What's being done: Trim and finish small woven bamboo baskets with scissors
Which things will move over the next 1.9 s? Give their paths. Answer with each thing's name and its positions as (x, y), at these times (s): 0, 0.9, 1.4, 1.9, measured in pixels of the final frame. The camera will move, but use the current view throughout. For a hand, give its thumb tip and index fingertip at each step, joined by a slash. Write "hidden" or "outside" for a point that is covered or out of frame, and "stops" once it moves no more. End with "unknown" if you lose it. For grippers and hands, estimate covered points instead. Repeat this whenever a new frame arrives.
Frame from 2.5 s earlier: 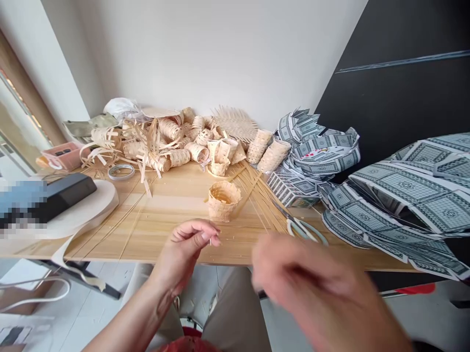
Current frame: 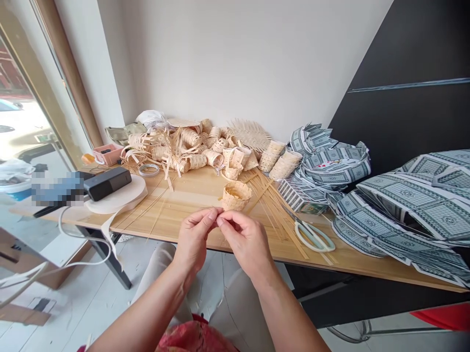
thin pale thread: (219, 215) (218, 209) (244, 184) hidden
left hand: (218, 212)/(221, 212) (207, 191)/(206, 198) (247, 165)/(239, 174) (338, 246)/(328, 259)
right hand: (221, 218)/(217, 229) (225, 235)/(230, 246) outside unknown

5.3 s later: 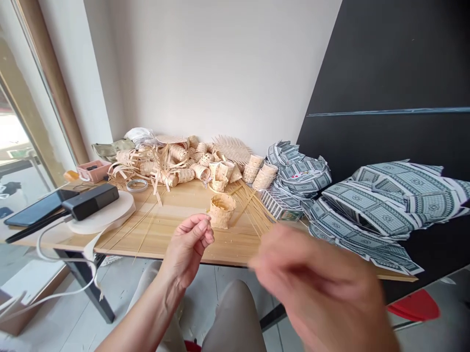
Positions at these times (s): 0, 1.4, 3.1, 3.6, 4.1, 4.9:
small metal sewing needle: (209, 221) (192, 214) (192, 211) (191, 210) (192, 208) (191, 212)
thin pale thread: hidden (195, 216) hidden hidden hidden (194, 235)
left hand: (209, 221)/(207, 220) (194, 220)/(194, 218) stops

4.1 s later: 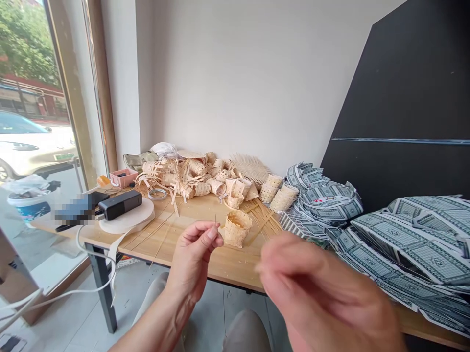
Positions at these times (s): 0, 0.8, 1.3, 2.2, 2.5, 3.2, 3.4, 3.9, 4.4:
small metal sewing needle: (215, 219) (215, 222) (214, 222) (219, 213) (221, 215) (222, 216) (224, 216) (228, 216) (231, 215)
thin pale thread: hidden (218, 244) (216, 245) (220, 237) (221, 237) (229, 249) (231, 253) (237, 262) (232, 255)
left hand: (219, 228)/(216, 225) (219, 230)/(217, 227) (217, 231)/(217, 227) (222, 223)/(219, 218) (225, 223)/(222, 219) (225, 222)/(225, 219) (226, 222)/(225, 220) (225, 222)/(230, 218) (221, 222)/(236, 215)

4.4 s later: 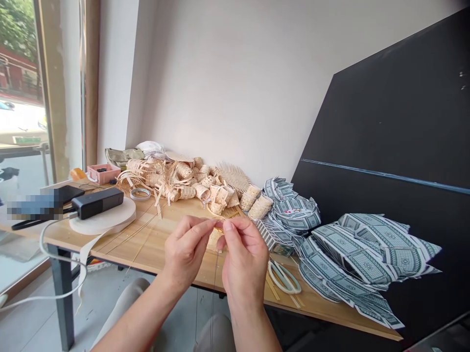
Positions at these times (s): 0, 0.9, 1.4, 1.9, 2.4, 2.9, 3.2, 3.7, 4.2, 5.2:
small metal sewing needle: (219, 221) (217, 221) (219, 222) (219, 224) (221, 225) (220, 226) (219, 225) (219, 228) (221, 228) (219, 236)
thin pale thread: (217, 259) (216, 261) (217, 263) (211, 262) (211, 265) (212, 265) (211, 265) (211, 267) (211, 266) (211, 271)
left hand: (209, 227)/(224, 221) (209, 226)/(216, 222) (209, 227)/(220, 224) (207, 231)/(218, 224) (208, 232)/(220, 225) (207, 233)/(221, 226) (207, 232)/(220, 227) (207, 233)/(219, 228) (208, 234)/(220, 229) (217, 238)/(221, 237)

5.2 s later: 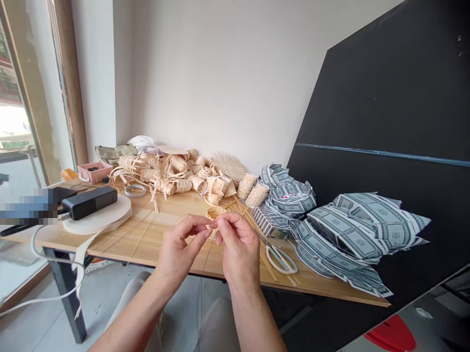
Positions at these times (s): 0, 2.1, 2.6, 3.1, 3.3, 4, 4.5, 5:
small metal sewing needle: (212, 226) (205, 219) (202, 220) (202, 221) (206, 219) (206, 220) (207, 221) (210, 222)
thin pale thread: (206, 261) hidden (204, 239) (207, 230) (212, 252) (210, 260) stops
left hand: (210, 228)/(214, 227) (206, 226)/(203, 227) (204, 227)/(202, 232) (202, 224)/(202, 223) (202, 224)/(205, 221) (199, 225)/(206, 222) (201, 225)/(207, 223) (202, 227)/(210, 225)
right hand: (219, 217)/(217, 223) (240, 251)/(235, 265) (214, 221)/(208, 230) (215, 219)/(212, 226) stops

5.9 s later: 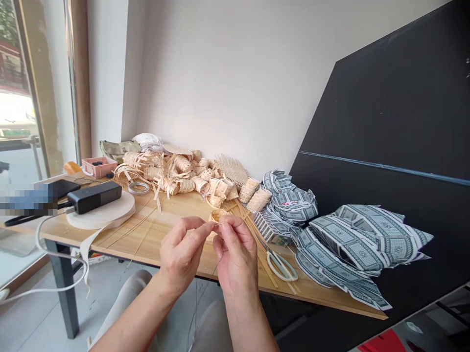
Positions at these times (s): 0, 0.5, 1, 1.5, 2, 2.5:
thin pale thread: (214, 256) (214, 256) (212, 259) (213, 261) (212, 269) (212, 270)

